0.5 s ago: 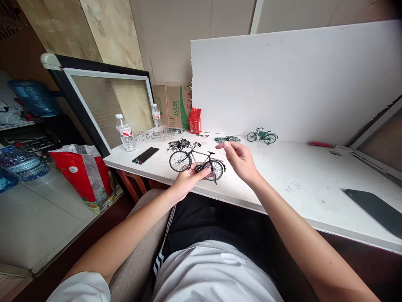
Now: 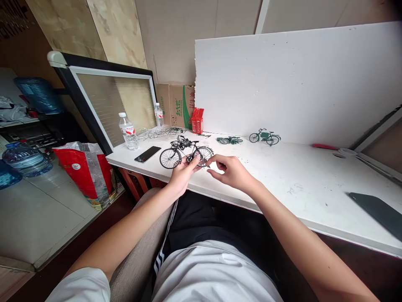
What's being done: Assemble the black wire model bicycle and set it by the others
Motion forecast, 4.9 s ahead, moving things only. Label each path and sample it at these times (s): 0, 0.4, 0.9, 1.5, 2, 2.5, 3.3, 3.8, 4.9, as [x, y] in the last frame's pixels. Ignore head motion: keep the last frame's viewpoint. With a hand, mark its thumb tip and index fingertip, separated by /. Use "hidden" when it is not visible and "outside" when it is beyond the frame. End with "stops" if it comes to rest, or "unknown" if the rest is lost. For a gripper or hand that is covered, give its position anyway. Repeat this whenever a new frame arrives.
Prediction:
black wire model bicycle: [187, 155] [190, 157] [191, 157] [196, 160] [192, 160] [192, 160] [191, 159] [191, 160] [194, 156]
left hand: [200, 156]/[198, 154] [203, 159]/[201, 158] [204, 160]/[203, 157] [208, 165]/[207, 158] [205, 163]/[202, 156] stops
right hand: [210, 171]/[208, 166] [212, 170]/[205, 169] [209, 169]/[205, 169] [212, 158]/[214, 159] [214, 154]/[216, 158] [213, 154]/[216, 160] [211, 158]/[220, 154] [215, 157]/[216, 159] [216, 157]/[219, 163]

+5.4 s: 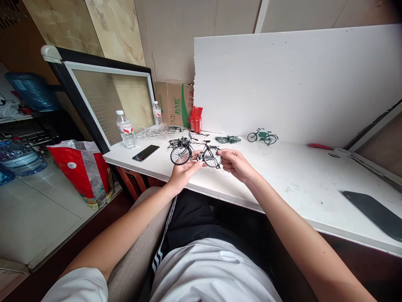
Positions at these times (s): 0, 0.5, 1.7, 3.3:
black wire model bicycle: [196, 154] [198, 153] [202, 155] [267, 141]
left hand: [203, 162]/[201, 151] [198, 155]/[204, 151] [201, 159]/[205, 155] [194, 166]/[191, 159]
right hand: [219, 152]/[223, 158] [219, 151]/[225, 158] [223, 153]/[223, 157] [287, 143]/[286, 143]

